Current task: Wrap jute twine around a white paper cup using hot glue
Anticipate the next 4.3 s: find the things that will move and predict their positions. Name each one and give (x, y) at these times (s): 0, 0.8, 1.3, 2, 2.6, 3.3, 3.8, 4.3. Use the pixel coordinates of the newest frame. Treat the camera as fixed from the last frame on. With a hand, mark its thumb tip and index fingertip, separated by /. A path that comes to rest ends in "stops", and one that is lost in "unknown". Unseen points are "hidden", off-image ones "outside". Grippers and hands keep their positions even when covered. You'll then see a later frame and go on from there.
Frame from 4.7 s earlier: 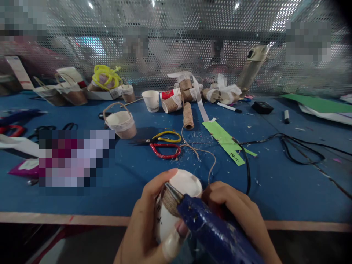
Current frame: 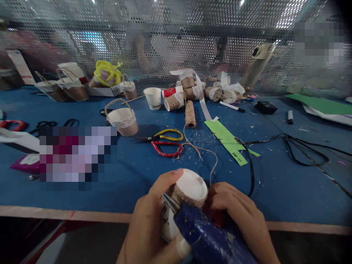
left hand: (195, 227)/(173, 175) (195, 229)/(181, 174) (194, 225)/(179, 174) (195, 229)/(181, 176) (201, 239)/(185, 181) (202, 229)/(184, 174) (195, 230)/(179, 176) (196, 233)/(182, 179)
right hand: (216, 202)/(207, 226) (214, 203)/(207, 225) (215, 198)/(206, 226) (213, 200)/(213, 226) (214, 204)/(215, 227) (212, 207)/(216, 227) (215, 209)/(215, 231) (210, 210)/(214, 230)

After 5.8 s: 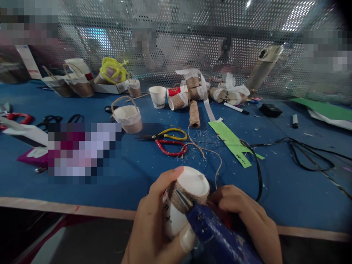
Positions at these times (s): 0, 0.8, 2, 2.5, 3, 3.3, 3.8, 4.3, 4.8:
blue hot glue gun: (219, 235) (227, 234) (222, 234) (219, 235) (217, 235) (215, 236) (215, 237) (215, 240) (214, 241)
left hand: (196, 226)/(183, 170) (193, 213)/(172, 168) (193, 218)/(172, 169) (199, 219)/(179, 169) (196, 220)/(180, 168) (197, 218)/(179, 169) (198, 217)/(180, 171) (199, 221)/(184, 174) (202, 223)/(186, 175)
right hand: (218, 206)/(216, 229) (216, 206)/(215, 228) (217, 206)/(222, 225) (225, 200)/(222, 225) (221, 205)/(220, 225) (220, 205)/(215, 222) (219, 205)/(217, 224) (221, 203)/(220, 230) (219, 207)/(224, 228)

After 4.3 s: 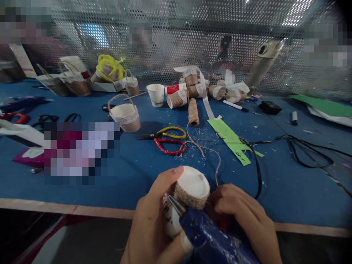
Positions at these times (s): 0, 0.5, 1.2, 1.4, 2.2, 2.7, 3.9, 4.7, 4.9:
white paper cup wrapped in twine: (184, 199) (185, 200) (185, 198) (183, 198) (179, 198) (180, 199) (174, 193) (167, 190) (165, 191)
blue hot glue gun: (214, 238) (213, 240) (213, 238) (216, 236) (227, 232) (223, 230) (240, 223) (239, 223) (237, 224)
left hand: (198, 220)/(182, 173) (200, 222)/(184, 173) (197, 221)/(183, 171) (197, 223)/(180, 173) (196, 213)/(174, 167) (196, 215)/(175, 166) (192, 198)/(167, 160) (181, 187)/(155, 155) (179, 187)/(156, 155)
right hand: (220, 202)/(220, 228) (218, 206)/(223, 227) (218, 204)/(219, 225) (219, 204)/(222, 226) (222, 204)/(224, 226) (218, 201)/(220, 222) (225, 200)/(227, 214) (227, 200)/(238, 218) (229, 197)/(240, 219)

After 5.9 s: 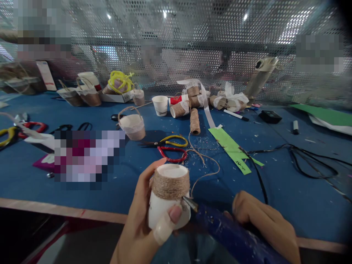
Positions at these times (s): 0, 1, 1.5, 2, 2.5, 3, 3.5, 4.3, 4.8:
left hand: (182, 193)/(158, 163) (187, 194)/(167, 165) (188, 196)/(166, 166) (188, 196)/(165, 166) (189, 197)/(166, 166) (188, 198)/(166, 166) (187, 197)/(165, 165) (183, 193)/(159, 165) (181, 196)/(155, 164)
right hand: (231, 206)/(249, 240) (237, 204)/(251, 234) (236, 204)/(245, 238) (234, 204)/(246, 236) (235, 206)/(249, 236) (236, 204)/(248, 236) (235, 204)/(249, 235) (235, 205)/(248, 232) (234, 206)/(248, 237)

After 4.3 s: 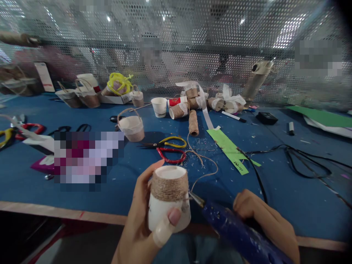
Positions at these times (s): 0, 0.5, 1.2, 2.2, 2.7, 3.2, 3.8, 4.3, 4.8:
blue hot glue gun: (240, 233) (236, 234) (234, 235) (236, 234) (249, 216) (219, 213) (226, 214) (220, 215) (213, 223)
left hand: (181, 194)/(158, 166) (180, 196)/(154, 165) (179, 197)/(155, 165) (176, 200)/(153, 165) (181, 198)/(157, 165) (182, 199)/(163, 166) (187, 198)/(165, 167) (189, 202)/(169, 169) (188, 199)/(170, 169)
right hand: (233, 205)/(245, 232) (231, 206)/(245, 236) (229, 205)/(246, 239) (232, 206)/(249, 236) (211, 201)/(212, 207) (200, 205)/(199, 202) (200, 205)/(199, 201) (201, 206)/(204, 211) (201, 205)/(200, 216)

